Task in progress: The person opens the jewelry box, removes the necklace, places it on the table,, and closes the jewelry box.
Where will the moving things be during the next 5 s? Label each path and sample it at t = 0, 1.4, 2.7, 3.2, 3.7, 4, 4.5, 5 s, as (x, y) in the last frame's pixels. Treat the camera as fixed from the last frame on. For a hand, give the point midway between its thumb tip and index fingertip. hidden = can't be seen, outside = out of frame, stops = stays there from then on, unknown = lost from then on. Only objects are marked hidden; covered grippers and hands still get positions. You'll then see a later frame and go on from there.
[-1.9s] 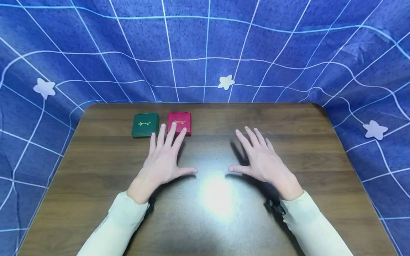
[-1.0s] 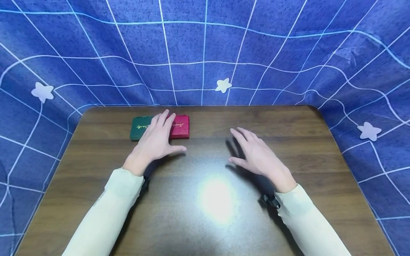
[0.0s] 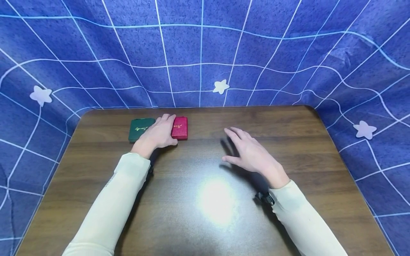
red jewelry box base: (177, 131) (190, 135) (214, 157) (214, 159) stops
red box lid with gold lettering: (177, 127) (190, 131) (214, 154) (214, 156) stops
left hand: (172, 128) (183, 133) (207, 155) (207, 157) (205, 156) (203, 156) stops
right hand: (220, 144) (218, 144) (214, 154) (215, 158) stops

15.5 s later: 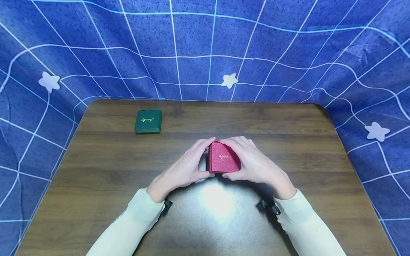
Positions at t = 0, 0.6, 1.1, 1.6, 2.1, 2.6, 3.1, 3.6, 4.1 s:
red jewelry box base: (222, 159) (215, 157) (214, 156) (215, 156) (213, 157) (212, 160) (212, 163) (211, 167) (211, 168)
red box lid with gold lettering: (225, 156) (227, 155) (232, 155) (242, 155) (256, 155) (270, 152) (286, 152) (299, 152) (301, 156)
black foam insert with necklace: hidden (209, 156) (212, 156) (215, 156) (213, 157) (212, 159) (212, 163) (211, 166) (211, 166)
left hand: (210, 156) (208, 156) (205, 156) (203, 156) (202, 158) (201, 161) (201, 165) (200, 168) (201, 169)
right hand: (217, 159) (219, 157) (224, 157) (235, 156) (248, 157) (263, 156) (278, 154) (291, 154) (295, 158)

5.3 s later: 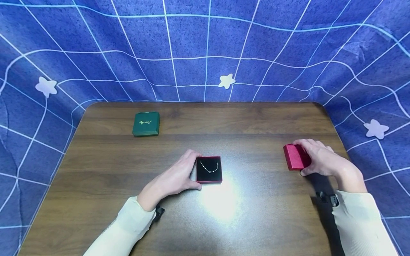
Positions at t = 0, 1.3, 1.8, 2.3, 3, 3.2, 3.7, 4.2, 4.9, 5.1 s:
right hand: (292, 159) (287, 148) (274, 144) (248, 151) (220, 162) (217, 161) stops

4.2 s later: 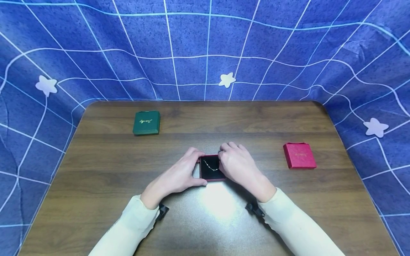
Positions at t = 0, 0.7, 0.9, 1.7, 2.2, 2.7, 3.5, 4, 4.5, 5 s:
black foam insert with necklace: (213, 167) (212, 167) (212, 167) (212, 168) (213, 168) (212, 168) (213, 162) (213, 158) stops
right hand: (218, 161) (218, 161) (217, 161) (217, 162) (217, 160) (214, 162) (217, 153) (218, 149) (218, 146) (219, 144)

